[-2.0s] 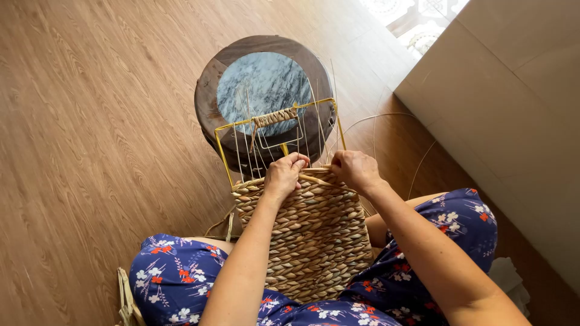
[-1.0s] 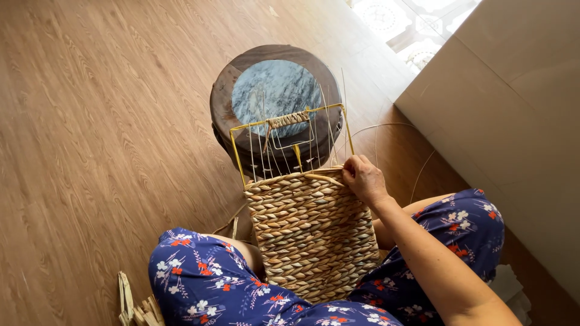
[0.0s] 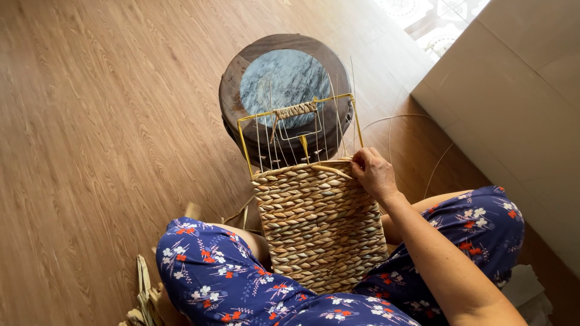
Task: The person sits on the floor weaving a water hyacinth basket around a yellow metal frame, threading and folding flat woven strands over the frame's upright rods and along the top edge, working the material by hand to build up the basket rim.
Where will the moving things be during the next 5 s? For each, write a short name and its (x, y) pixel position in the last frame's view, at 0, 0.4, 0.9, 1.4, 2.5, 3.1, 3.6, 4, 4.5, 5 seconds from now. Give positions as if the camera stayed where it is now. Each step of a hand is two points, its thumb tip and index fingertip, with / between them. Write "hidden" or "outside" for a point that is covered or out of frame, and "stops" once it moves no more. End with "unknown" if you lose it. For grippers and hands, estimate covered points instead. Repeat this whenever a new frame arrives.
small bunch of dried hyacinth stalks: hidden (177, 171) (296, 183) (296, 187) (127, 212) hidden hidden hidden hidden hidden
long dried hyacinth strand: hidden hidden (321, 175) (315, 169) (468, 105) (400, 171) (391, 169) (373, 171) (377, 175) (355, 188)
right hand: (353, 162)/(357, 160) (352, 163)/(355, 160) (348, 150)/(340, 147) (330, 136)/(322, 126) outside/(568, 50) (328, 163)/(330, 159) (317, 170)/(320, 165) (335, 182)/(340, 181) (328, 162)/(330, 163) (331, 157)/(331, 151)

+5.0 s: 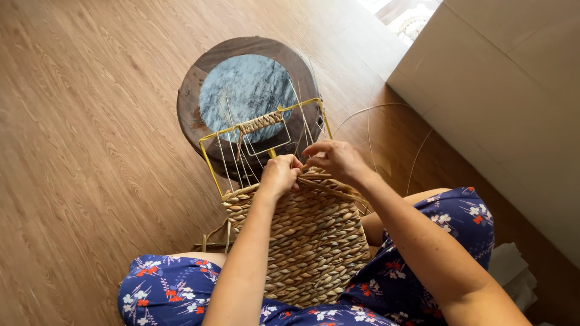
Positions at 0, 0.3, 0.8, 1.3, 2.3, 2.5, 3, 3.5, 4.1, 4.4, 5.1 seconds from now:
long dried hyacinth strand: (337, 190) (338, 183) (314, 174) (375, 108) (346, 183) (347, 184) (322, 177) (331, 178) (341, 179) (347, 188) (345, 182)
left hand: (299, 170)/(298, 168) (301, 164)/(305, 164) (300, 161)/(298, 158) (304, 161)/(302, 166) (314, 161)/(318, 158) (310, 154)/(313, 161) (299, 149)/(289, 155) (319, 162)/(317, 164) (313, 158)/(312, 154) (317, 159)/(316, 158) (315, 153)/(310, 147)
right hand: (308, 162)/(308, 155) (322, 166)/(329, 162) (328, 175)/(329, 168) (315, 162)/(313, 162) (324, 163)/(333, 151) (333, 162)/(336, 160) (334, 183)/(338, 178) (327, 149)/(326, 148) (332, 140)/(332, 146) (328, 155)/(328, 151) (333, 164)/(347, 158)

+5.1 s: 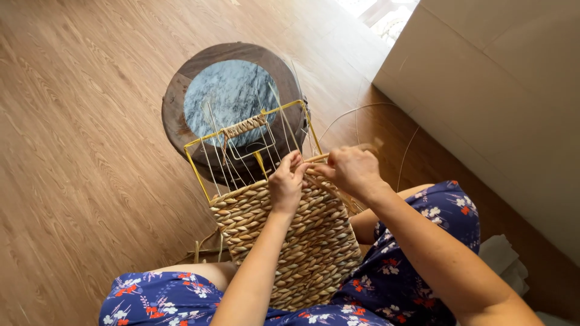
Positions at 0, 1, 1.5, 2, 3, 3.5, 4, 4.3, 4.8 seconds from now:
long dried hyacinth strand: (331, 188) (329, 123) (343, 121) (346, 179) (345, 177) (344, 195) (344, 180) (334, 176) (341, 175)
left hand: (300, 161)/(295, 154) (301, 164)/(300, 160) (307, 157)/(306, 159) (312, 155)/(314, 157) (326, 157)/(323, 157) (322, 157)/(316, 161) (316, 157)/(315, 156) (311, 153)/(315, 156) (309, 150)/(310, 147)
right hand: (319, 171)/(333, 165) (313, 158)/(310, 157) (328, 145)/(324, 150) (327, 166)/(337, 168) (336, 138)/(340, 139) (316, 144)/(319, 143) (316, 150)/(307, 143) (328, 142)/(323, 141) (354, 134)/(348, 138)

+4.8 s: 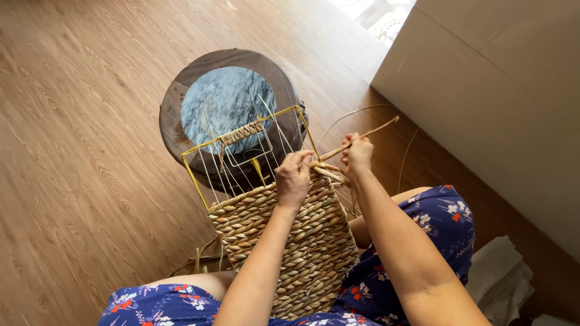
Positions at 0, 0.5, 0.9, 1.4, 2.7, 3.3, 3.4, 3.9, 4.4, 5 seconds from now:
long dried hyacinth strand: (337, 177) (344, 177) (331, 164) (325, 186) (293, 140) (310, 242) (306, 238) (308, 244) (316, 243) (283, 259)
left hand: (304, 153)/(305, 151) (318, 157)/(318, 158) (315, 156)/(315, 152) (310, 161)/(316, 152) (305, 188)/(304, 178) (314, 285)/(315, 288) (308, 270)/(315, 267) (306, 156)/(303, 156) (290, 170)/(289, 161) (297, 182)/(294, 165)
right hand: (351, 135)/(344, 140) (389, 114)/(386, 111) (328, 167)/(328, 159) (316, 154)/(318, 151) (312, 167)/(310, 159) (305, 169)/(303, 161) (304, 166)/(305, 162) (310, 155)/(308, 152) (304, 157)/(299, 156) (305, 150)/(305, 147)

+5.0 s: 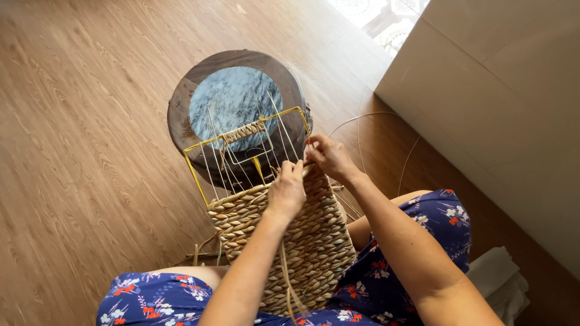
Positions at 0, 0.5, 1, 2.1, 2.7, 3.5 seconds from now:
long dried hyacinth strand: (284, 254) (226, 167) (257, 113) (242, 194) (245, 195) (248, 209)
left hand: (300, 179)/(298, 162) (284, 151)/(270, 146) (292, 148)/(295, 154) (297, 182)/(290, 170) (290, 168)/(288, 164) (279, 175)/(276, 174)
right hand: (311, 147)/(310, 144) (298, 160)/(300, 157) (305, 155)/(303, 155) (300, 151)/(303, 148) (295, 160)/(296, 155) (291, 162)/(292, 158)

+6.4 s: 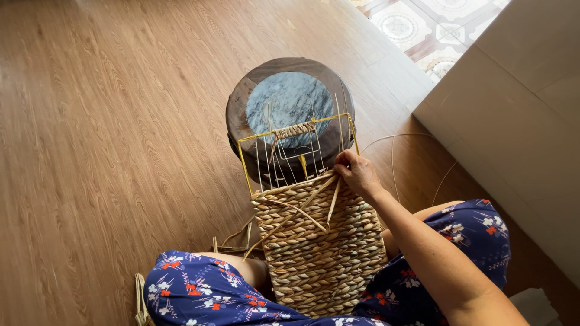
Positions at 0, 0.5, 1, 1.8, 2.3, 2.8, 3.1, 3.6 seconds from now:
long dried hyacinth strand: (285, 213) (288, 213) (309, 222) (315, 229) (298, 197) (280, 161) (272, 153) (270, 189)
thick dried hyacinth strand: hidden (107, 229) (272, 211) (258, 200) (264, 200) (279, 192) (256, 216) (250, 210)
right hand: (337, 166)/(339, 163) (334, 164)/(335, 163) (335, 165)/(337, 164) (338, 176)/(338, 175) (329, 159)/(332, 158) (318, 173)/(319, 169) (322, 168)/(324, 163) (318, 175)/(317, 172)

